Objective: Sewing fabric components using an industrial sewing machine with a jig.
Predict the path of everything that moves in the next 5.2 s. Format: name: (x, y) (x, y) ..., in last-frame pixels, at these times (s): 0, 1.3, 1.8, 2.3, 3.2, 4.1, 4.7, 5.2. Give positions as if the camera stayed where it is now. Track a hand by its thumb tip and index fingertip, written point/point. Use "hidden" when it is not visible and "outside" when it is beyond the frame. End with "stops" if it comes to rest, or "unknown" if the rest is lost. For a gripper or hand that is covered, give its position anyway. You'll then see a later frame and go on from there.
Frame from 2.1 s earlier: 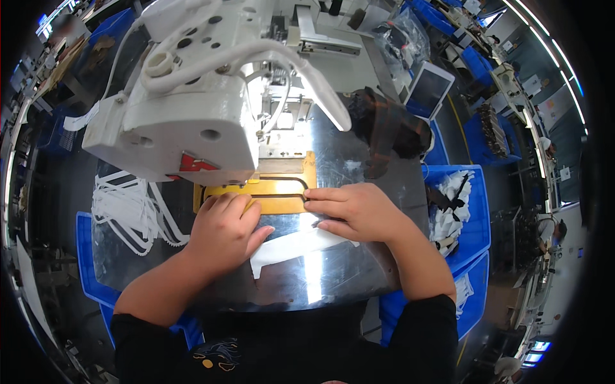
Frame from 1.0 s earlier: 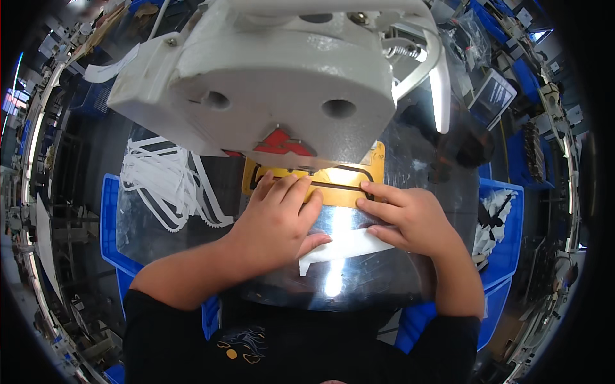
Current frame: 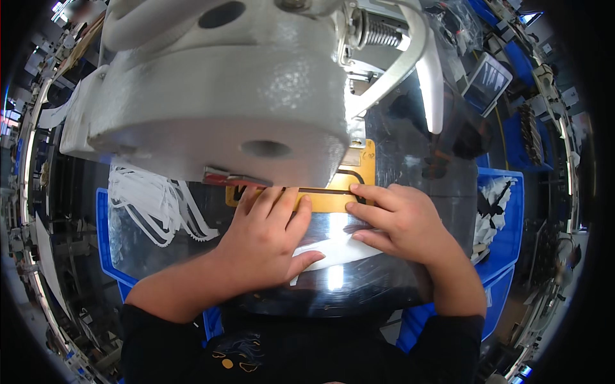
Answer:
yellow hinged sewing jig: (306, 192) (371, 161) (363, 161) (333, 175) (306, 183) (258, 180) hidden hidden
left hand: (316, 255)/(304, 201) (317, 249)/(310, 196) (304, 233)/(287, 180) (289, 229)/(281, 180) (281, 233)/(269, 182) (277, 235)/(270, 178) (270, 226)/(262, 167) (275, 226)/(265, 171)
right hand: (357, 236)/(354, 210) (367, 206)/(368, 173) (366, 203)/(366, 171) (364, 208)/(365, 178) (359, 214)/(358, 182) (358, 228)/(351, 191) stops

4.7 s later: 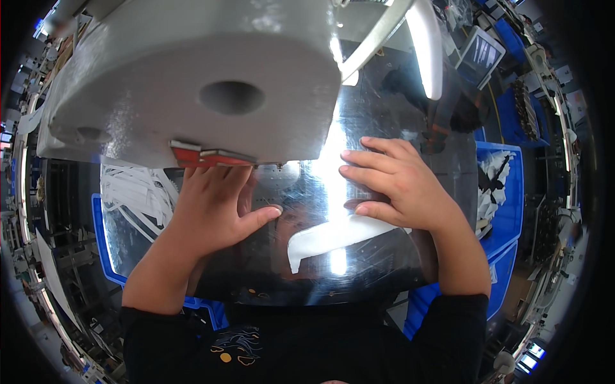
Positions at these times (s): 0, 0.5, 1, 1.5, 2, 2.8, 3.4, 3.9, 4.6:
yellow hinged sewing jig: hidden hidden (228, 164) (229, 170) (257, 169) (266, 165) (342, 162) (348, 158) (353, 156)
white fabric piece: (343, 232) (343, 232) (343, 232) (330, 237) stops
left hand: (267, 213)/(253, 152) (271, 212)/(257, 156) (269, 217)/(256, 156) (274, 235)/(261, 178) (295, 253)/(293, 188) (292, 249)/(292, 199) (290, 252)/(291, 208) (290, 246)/(291, 204) (293, 243)/(293, 198)
right hand: (355, 207)/(347, 171) (356, 211)/(346, 171) (354, 208)/(346, 171) (357, 236)/(370, 220) (348, 233)/(368, 218) (362, 192)/(380, 186) (374, 170)/(388, 152) (410, 140)/(405, 122) (368, 179)/(380, 167)

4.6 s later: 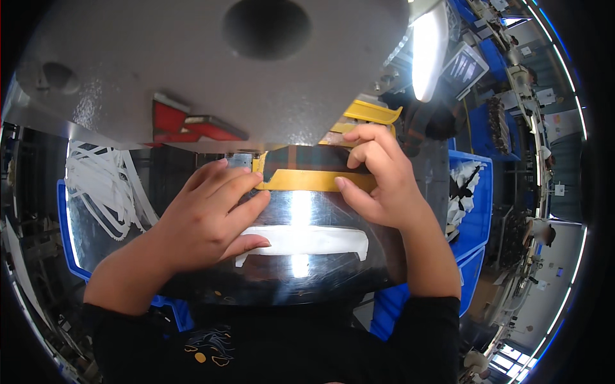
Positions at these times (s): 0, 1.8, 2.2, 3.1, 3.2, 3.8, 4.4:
plaid fabric piece with white backing: (319, 158) (296, 214) (286, 263) (49, 182) (46, 191) hidden hidden
left hand: (260, 242)/(262, 195) (254, 229)/(255, 193) (245, 219)/(253, 209) (41, 243)/(37, 230) (40, 249)/(37, 238) (159, 207)/(147, 226) (231, 307)/(235, 308)
right hand: (342, 179)/(356, 168) (320, 273)/(317, 269) (333, 306)/(328, 321) (361, 212)/(365, 209) (357, 213)/(361, 210) (343, 211)/(349, 208) (329, 237)/(330, 198)

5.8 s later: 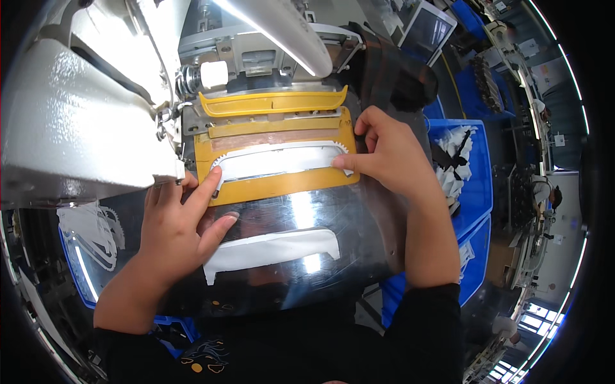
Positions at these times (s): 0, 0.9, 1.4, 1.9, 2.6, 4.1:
white fabric piece: (273, 250) (273, 250) (273, 250) (279, 248) (272, 233) (276, 160)
left hand: (226, 222)/(215, 175) (222, 222)/(214, 185) (217, 219)/(209, 189) (235, 256)/(220, 247) (217, 256)/(202, 225) (207, 212)/(213, 194)
right hand: (337, 163)/(361, 137) (344, 165)/(363, 141) (346, 164)/(363, 139) (329, 162)/(342, 150) (333, 230)/(339, 223) (334, 152)/(351, 158)

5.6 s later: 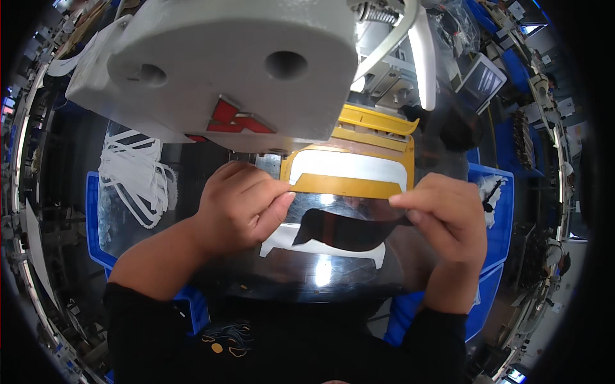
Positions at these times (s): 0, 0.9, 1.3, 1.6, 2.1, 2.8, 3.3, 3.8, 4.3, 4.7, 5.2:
dark plaid fabric piece: (348, 230) (341, 164) (343, 165) (356, 164) (355, 168) (352, 169) (354, 167) (357, 168) (369, 165) (365, 176) (365, 176)
left hand: (287, 199)/(286, 191) (279, 188)/(294, 170) (284, 188)/(293, 175) (284, 202)/(292, 180) (273, 199)/(282, 182) (270, 198)/(279, 183) (267, 199)/(278, 183) (271, 200)/(279, 185) (351, 163)/(354, 131) (322, 207)/(325, 167) (325, 209)/(327, 173)
right hand: (408, 211)/(398, 198) (379, 166)/(375, 156) (378, 166)/(374, 156) (393, 172)/(399, 169) (394, 182)/(407, 192) (389, 179)/(412, 194) (402, 198)/(416, 192) (400, 194)/(420, 170) (395, 190)/(412, 169) (392, 190)/(409, 169) (403, 195)/(411, 177)

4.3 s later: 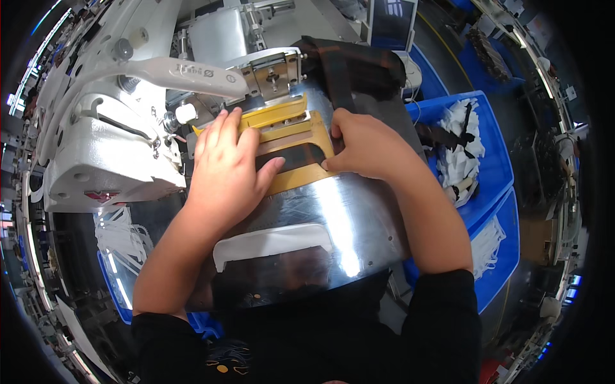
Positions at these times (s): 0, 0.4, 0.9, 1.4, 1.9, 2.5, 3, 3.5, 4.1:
yellow hinged sewing jig: (274, 154) (264, 159) (269, 162) (269, 162) (267, 162) (268, 164) (226, 181) (224, 189) (225, 198)
dark plaid fabric piece: (279, 159) (279, 171) (279, 171) (277, 173) (273, 173) (267, 177) (223, 190) (218, 191) hidden
left hand: (269, 164)/(256, 136) (265, 212)/(249, 178) (268, 213)/(253, 181) (272, 217)/(256, 182) (273, 219)/(261, 186) (301, 236)/(280, 187) (270, 247)/(237, 197) (263, 255)/(238, 198) (262, 262)/(236, 203)
right hand: (331, 168)/(343, 139) (328, 169)/(340, 141) (339, 169)/(342, 148) (356, 192)/(344, 179) (354, 187)/(343, 179) (329, 198)/(309, 185) (285, 208)/(261, 196) (280, 211)/(253, 197) (275, 212)/(250, 198)

